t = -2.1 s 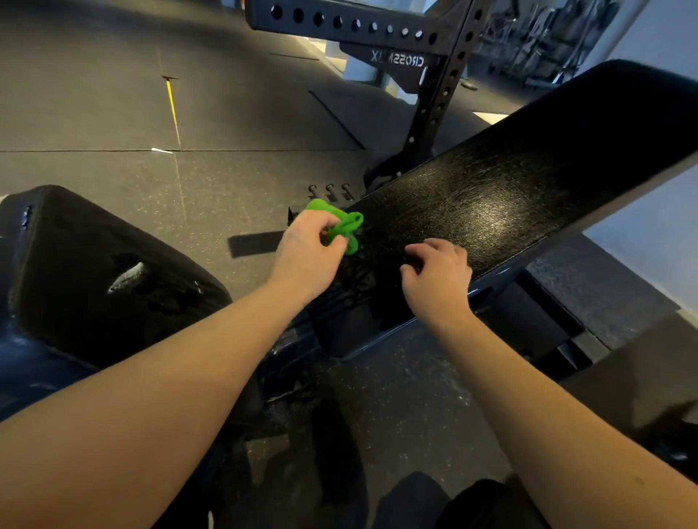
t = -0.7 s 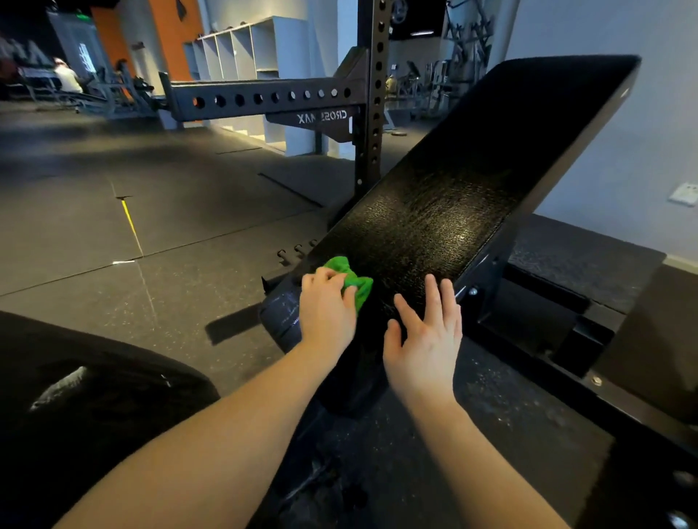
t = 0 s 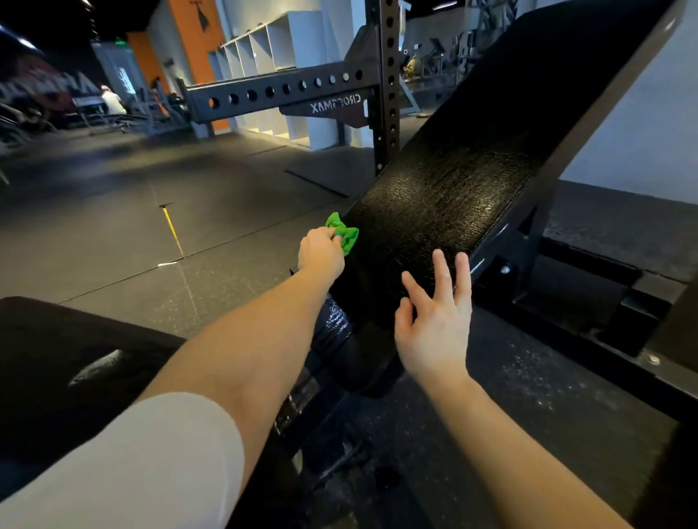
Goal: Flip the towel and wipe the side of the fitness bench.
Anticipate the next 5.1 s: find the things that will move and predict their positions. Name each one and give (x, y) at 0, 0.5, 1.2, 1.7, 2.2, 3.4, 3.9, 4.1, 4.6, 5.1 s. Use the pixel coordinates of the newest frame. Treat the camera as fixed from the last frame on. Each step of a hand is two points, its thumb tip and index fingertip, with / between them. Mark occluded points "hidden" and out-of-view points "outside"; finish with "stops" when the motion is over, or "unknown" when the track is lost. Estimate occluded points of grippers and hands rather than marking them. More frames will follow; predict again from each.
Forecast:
green and black towel: (341, 233) (330, 279) (329, 308) (372, 295) (373, 342) (304, 316) (304, 320) (300, 313) (350, 383) (392, 428)
left hand: (336, 235)/(337, 236) (331, 283)/(331, 282) (329, 316)/(327, 307) (370, 306)/(369, 285) (363, 345)/(364, 319) (297, 319)/(295, 316) (297, 323)/(292, 324) (294, 319)/(287, 320) (342, 375)/(330, 379) (383, 413)/(384, 413)
right hand: (412, 296)/(411, 275) (405, 302)/(411, 276) (407, 319)/(418, 287) (430, 325)/(418, 293) (412, 339)/(412, 304) (370, 365)/(379, 325) (370, 364)/(376, 328) (373, 367)/(377, 332) (418, 377)/(391, 344) (400, 406)/(379, 397)

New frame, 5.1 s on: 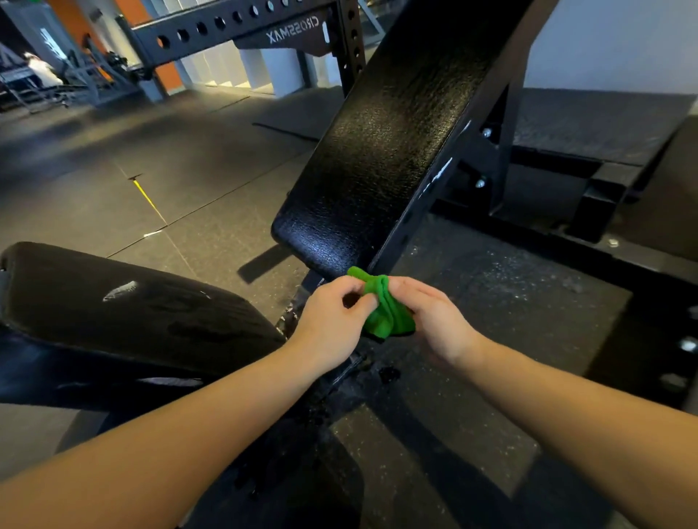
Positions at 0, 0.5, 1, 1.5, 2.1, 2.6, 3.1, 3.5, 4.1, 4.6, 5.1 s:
green and black towel: (384, 305) (408, 257) (394, 244) (419, 208) (402, 311) (400, 296) (454, 185) (557, 43) outside outside outside
left hand: (375, 295)/(376, 297) (349, 265)/(350, 263) (351, 275)/(345, 259) (352, 273)/(348, 259) (375, 291)/(390, 256) (394, 262)/(387, 270) (452, 135)/(446, 137) (529, 7)/(516, 3) outside outside outside
right hand: (387, 284)/(371, 285) (433, 247)/(430, 241) (387, 248)/(396, 244) (414, 213)/(419, 209) (403, 283)/(400, 283) (412, 289)/(410, 280) (466, 168)/(460, 152) (571, 26)/(577, 16) outside outside outside

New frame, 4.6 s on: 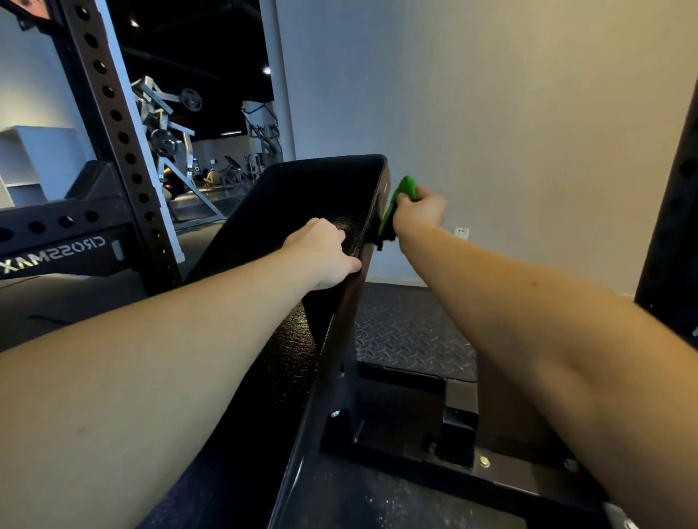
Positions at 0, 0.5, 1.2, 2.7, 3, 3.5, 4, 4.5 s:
green and black towel: (397, 206) (384, 221) (389, 193) (381, 222) (383, 195) (366, 265) (370, 232) (374, 199)
left hand: (361, 255)/(339, 225) (360, 262)/(339, 225) (359, 262)/(339, 226) (359, 260)/(341, 224) (361, 257)/(341, 220) (368, 261)/(342, 229) (344, 291)/(335, 278) (345, 288)/(336, 279)
right hand: (403, 200)/(402, 189) (381, 205)/(379, 197) (398, 187)/(388, 174) (380, 216)/(381, 207) (382, 194)/(381, 189) (368, 260)/(369, 252) (356, 225)/(333, 218) (375, 207)/(375, 194)

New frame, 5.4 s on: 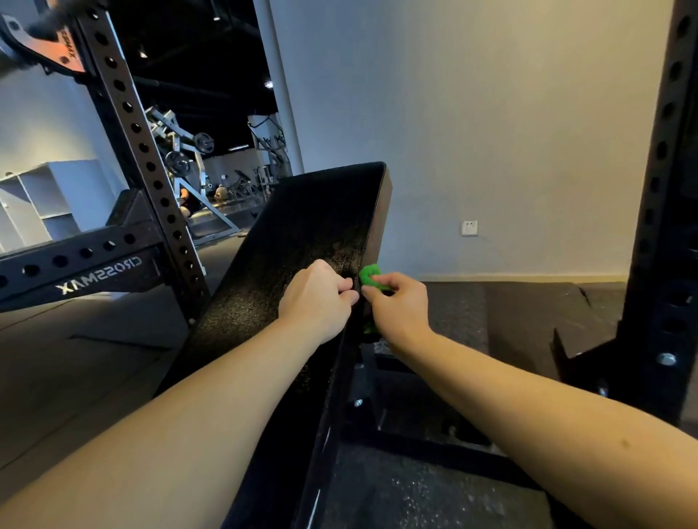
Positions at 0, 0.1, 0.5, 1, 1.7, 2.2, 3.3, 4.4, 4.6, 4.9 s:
green and black towel: (371, 284) (372, 266) (368, 294) (332, 247) (364, 312) (358, 336) (371, 430) (350, 342) (339, 437) (352, 363)
left hand: (354, 285)/(343, 279) (354, 285)/(344, 279) (352, 293)/(342, 272) (346, 331)/(337, 326) (339, 337)/(332, 319) (339, 337)/(331, 319) (357, 425)/(360, 426) (317, 411)/(314, 390) (318, 413)/(315, 392) (316, 414)/(316, 395)
right hand: (365, 289)/(365, 286) (370, 263)/(371, 264) (366, 298)/(366, 289) (337, 245)/(328, 250) (365, 320)/(361, 312) (358, 345)/(357, 337) (385, 408)/(393, 403) (359, 333)/(357, 316) (338, 415)/(341, 407) (362, 344)/(358, 339)

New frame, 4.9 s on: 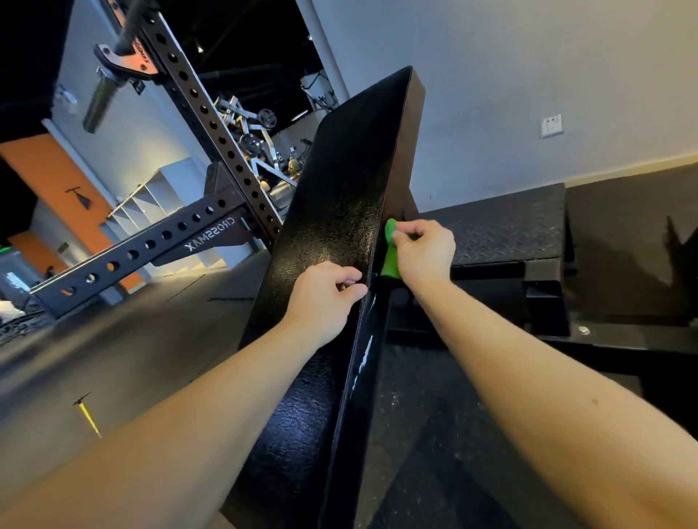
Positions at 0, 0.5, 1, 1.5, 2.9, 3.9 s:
green and black towel: (392, 250) (389, 300) (376, 342) (381, 368) (407, 307) (395, 258)
left hand: (362, 284)/(362, 273) (360, 285)/(360, 271) (355, 304)/(357, 288) (347, 323)/(349, 314) (345, 333)/(349, 312) (343, 334)/(348, 312)
right hand: (398, 233)/(394, 229) (392, 277)/(388, 274) (372, 318)/(374, 314) (375, 336)/(376, 332) (409, 296)/(402, 286) (394, 253)/(390, 235)

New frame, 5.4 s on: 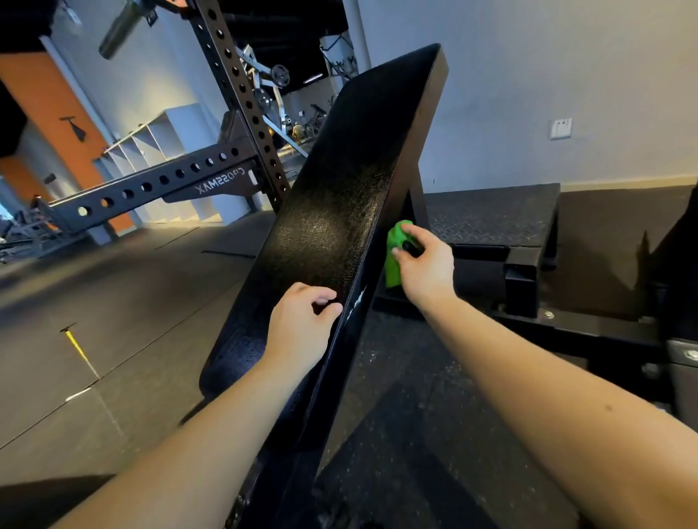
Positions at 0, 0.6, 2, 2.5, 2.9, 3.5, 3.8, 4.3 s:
green and black towel: (396, 253) (371, 287) (370, 284) (377, 264) (360, 332) (358, 329) (378, 267) (382, 273)
left hand: (337, 302)/(336, 292) (323, 327)/(324, 316) (321, 341)/(319, 322) (319, 341)/(319, 322) (321, 341)/(318, 322) (319, 352)/(320, 325) (320, 354)/(319, 326) (314, 362)/(314, 333)
right hand: (395, 250)/(399, 227) (371, 275)/(371, 262) (374, 274)/(371, 266) (373, 265)/(371, 254) (359, 324)/(359, 315) (356, 344)/(354, 332) (372, 281)/(375, 269) (369, 281)/(375, 274)

